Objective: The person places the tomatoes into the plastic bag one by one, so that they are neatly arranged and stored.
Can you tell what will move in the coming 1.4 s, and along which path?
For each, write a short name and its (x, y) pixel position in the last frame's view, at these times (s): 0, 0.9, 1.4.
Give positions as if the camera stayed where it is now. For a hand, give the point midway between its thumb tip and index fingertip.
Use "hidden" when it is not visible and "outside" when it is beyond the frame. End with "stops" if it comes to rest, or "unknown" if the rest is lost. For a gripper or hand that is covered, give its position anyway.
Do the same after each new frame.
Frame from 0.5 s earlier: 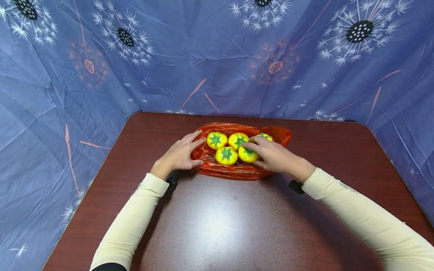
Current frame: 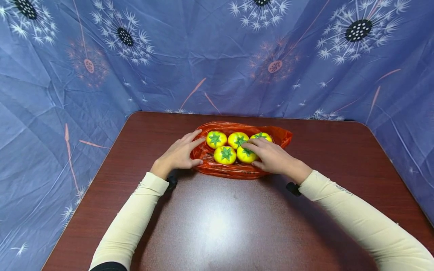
right hand: (250, 155) (249, 157) (266, 165)

